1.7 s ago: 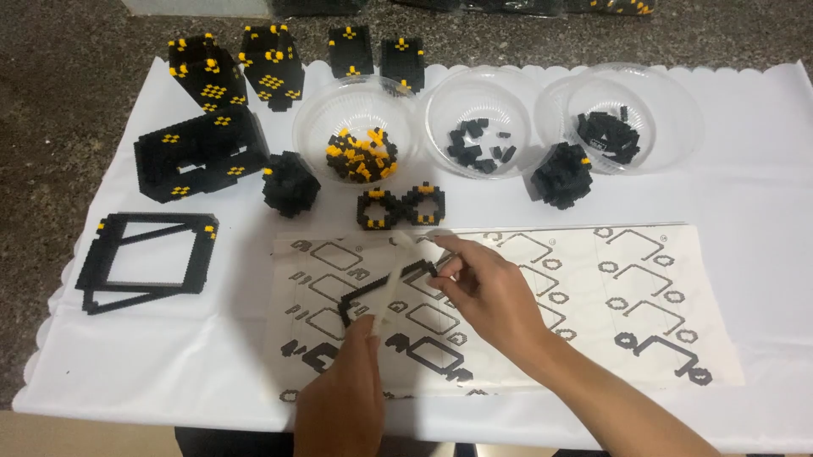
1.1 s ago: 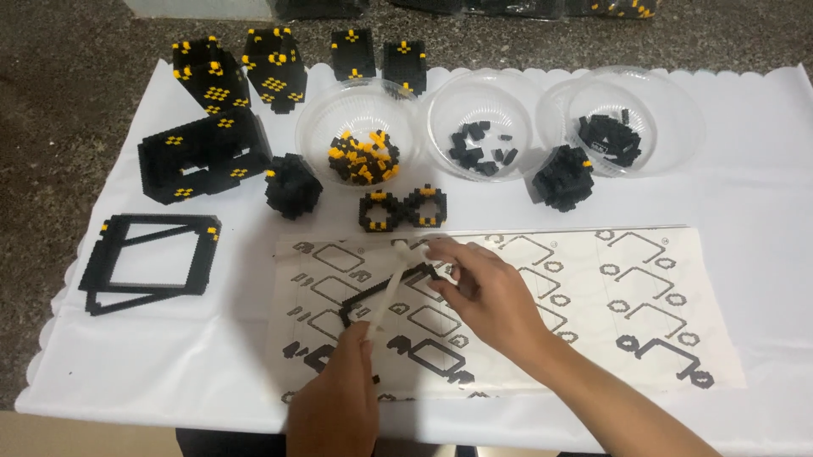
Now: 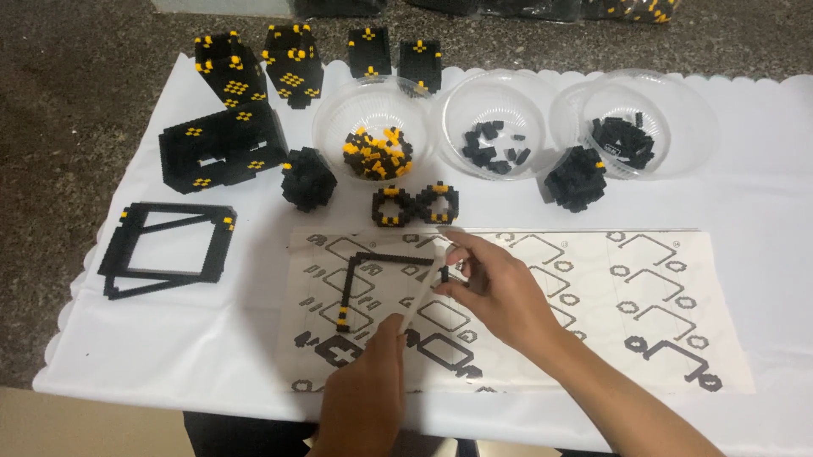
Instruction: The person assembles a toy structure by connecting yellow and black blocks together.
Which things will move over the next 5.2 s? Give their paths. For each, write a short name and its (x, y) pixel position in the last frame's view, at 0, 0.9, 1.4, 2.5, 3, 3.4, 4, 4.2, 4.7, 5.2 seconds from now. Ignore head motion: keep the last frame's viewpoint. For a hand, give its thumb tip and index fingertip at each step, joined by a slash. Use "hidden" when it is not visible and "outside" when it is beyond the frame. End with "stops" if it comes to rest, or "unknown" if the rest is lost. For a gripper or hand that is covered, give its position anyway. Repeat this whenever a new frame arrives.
small white mallet: (420, 294) (313, 343) (285, 302) (289, 282) stops
U-shaped black brick frame with yellow marks: (396, 259) (398, 262) (400, 265) (411, 249) (430, 247) (429, 245) (425, 251) (429, 252) (454, 264) (404, 273)
small black brick: hidden hidden hidden hidden hidden (631, 112) (650, 104) (637, 108) (584, 148) (585, 152)
left hand: (405, 347)/(400, 323) (296, 397)/(302, 374) (271, 335)/(266, 316) (432, 251)/(441, 243) (443, 224)/(450, 210) (441, 214)/(447, 196) (437, 220)/(443, 203) (442, 219)/(447, 203) (461, 288)/(470, 244) (464, 268)/(468, 239)
right hand: (440, 290)/(442, 238) (441, 291)/(439, 241) (445, 296)/(440, 235) (451, 279)/(445, 227) (579, 163)/(570, 157) (641, 117)/(643, 105) (664, 111)/(665, 121) (644, 104)/(637, 95) (594, 155)/(591, 148) (594, 153)/(593, 143)

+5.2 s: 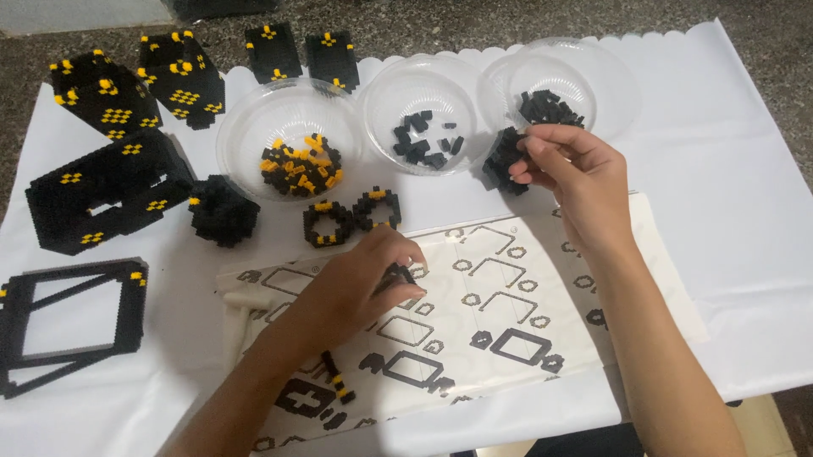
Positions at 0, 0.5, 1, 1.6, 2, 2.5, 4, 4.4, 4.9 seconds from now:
U-shaped black brick frame with yellow marks: (356, 311) (318, 356) (317, 360) (330, 308) (338, 309) (342, 310) (346, 315) stops
small black brick: (522, 145) (509, 152) (483, 173) (395, 256) (397, 258) stops
left hand: (420, 292)/(419, 259) (396, 279)/(405, 267) (400, 278)/(409, 281) (378, 256)/(385, 243) (382, 258)/(392, 244) (381, 260)/(391, 248) (385, 261)/(392, 251) stops
right hand: (531, 145)/(528, 134) (512, 171)/(513, 141) (485, 193)/(479, 165) (405, 281)/(394, 244) (408, 276)/(397, 235) (412, 277)/(396, 233) (410, 282)/(391, 236) stops

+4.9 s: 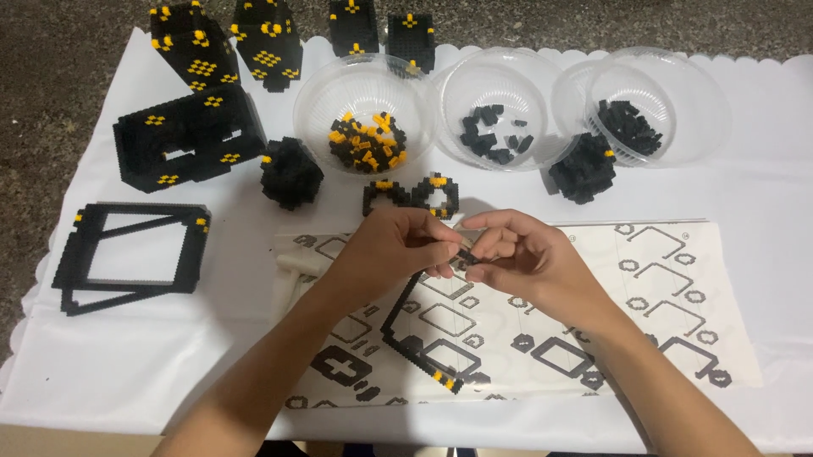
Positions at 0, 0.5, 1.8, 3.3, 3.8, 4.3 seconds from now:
small white mallet: (285, 294) (285, 294) hidden (417, 302) (419, 302) (402, 296)
U-shaped black brick frame with yellow marks: (403, 298) (400, 297) (409, 292) (380, 291) stops
left hand: (451, 254)/(460, 245) (453, 257)/(458, 245) (425, 234)/(435, 214) (375, 364)/(395, 308) (386, 363)/(404, 303) (374, 340)/(387, 295)
right hand: (475, 279)/(464, 229) (474, 283)/(460, 232) (462, 275)/(457, 245) (443, 299)/(435, 247) stops

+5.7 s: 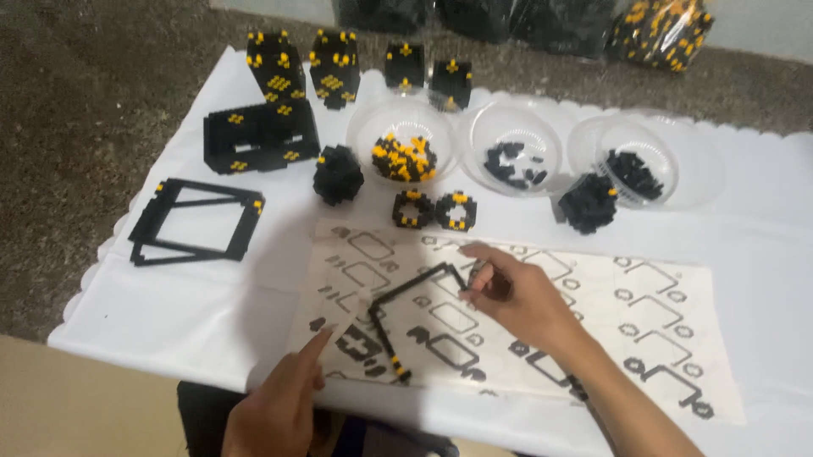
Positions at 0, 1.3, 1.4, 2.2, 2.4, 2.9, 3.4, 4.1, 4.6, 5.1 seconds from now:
small white mallet: (335, 330) (294, 291) (298, 279) hidden hidden hidden hidden hidden hidden hidden
U-shaped black brick frame with yellow marks: (410, 284) (413, 272) (412, 285) (450, 186) (448, 184) (438, 184) (440, 191) (445, 187) (452, 193) (456, 229)
left hand: (294, 377)/(325, 331) (268, 318)/(279, 290) (304, 298)/(302, 270) (423, 187)/(428, 174) (420, 186)/(427, 170) (410, 170)/(417, 168) (410, 173)/(417, 172) (416, 181)/(426, 168) (423, 204)/(425, 203) (442, 230)/(449, 223)
right hand: (465, 297)/(460, 256) (460, 288)/(463, 253) (463, 283)/(465, 243) (509, 235)/(505, 215) (510, 234)/(503, 216) (489, 238)/(472, 229) (484, 245)/(467, 240) (492, 247)/(478, 241) (507, 246)/(486, 251) (566, 153)/(570, 159)

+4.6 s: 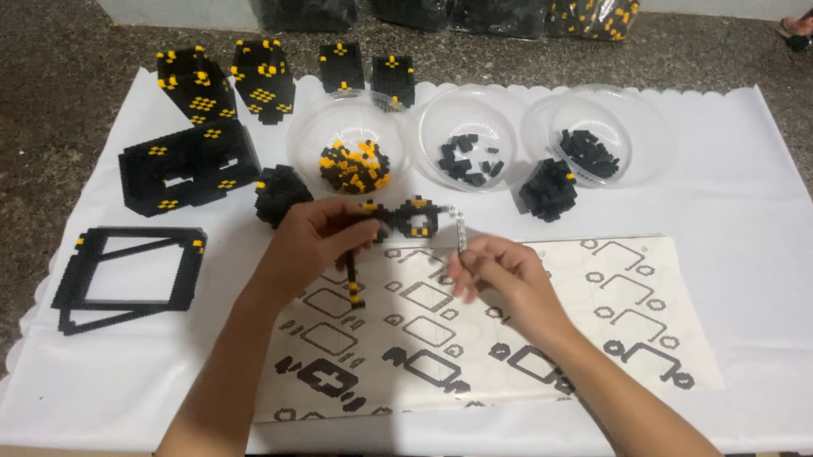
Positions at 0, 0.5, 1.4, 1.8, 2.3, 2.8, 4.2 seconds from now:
U-shaped black brick frame with yellow marks: (404, 212) (413, 250) (418, 200) (415, 203) (446, 229) (433, 267) (428, 310)
small black brick: hidden hidden hidden (485, 137) (545, 188) (567, 184) (530, 212)
left hand: (374, 230)/(377, 228) (398, 255)/(406, 243) (390, 210)/(391, 201) (391, 214)/(391, 200) (418, 226)/(419, 222) (418, 262)/(420, 248) (475, 260)/(484, 253)
right hand: (469, 260)/(449, 267) (515, 154)/(521, 158) (501, 149)/(487, 142) (497, 149)/(484, 138) (556, 195)/(557, 167) (578, 191)/(581, 166) (533, 231)/(535, 182)

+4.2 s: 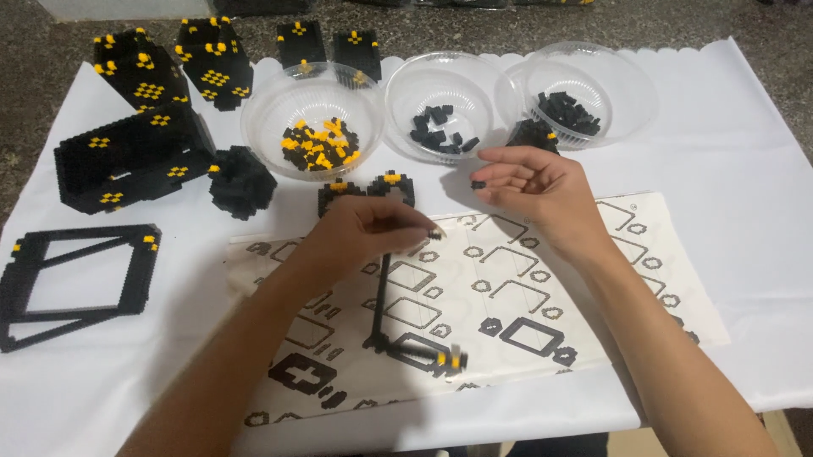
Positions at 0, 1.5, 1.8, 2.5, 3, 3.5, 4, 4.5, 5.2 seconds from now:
small white mallet: (191, 341) (191, 341) (191, 341) (191, 341) (191, 341) (191, 341) (191, 341) (191, 341) (188, 322)
U-shaped black brick frame with yellow marks: (381, 292) (377, 273) (375, 274) (375, 274) (372, 275) (370, 278) (371, 278) (372, 285) (360, 296)
small black brick: (479, 185) (444, 214) (443, 215) (441, 215) (440, 216) (440, 215) (440, 215) hidden hidden
left hand: (424, 237)/(435, 230) (421, 217)/(420, 194) (420, 218)/(421, 197) (420, 219)/(418, 203) (417, 217)/(417, 202) (417, 218)/(416, 207) (418, 219)/(417, 203) (398, 232)/(405, 212) (162, 361)/(156, 321)
right hand: (484, 204)/(482, 155) (452, 233)/(447, 178) (450, 233)/(446, 180) (448, 234)/(445, 184) (447, 235)/(444, 186) (448, 237)/(447, 183) (446, 237)/(445, 180) (435, 249)/(424, 208) (427, 265)/(411, 228)

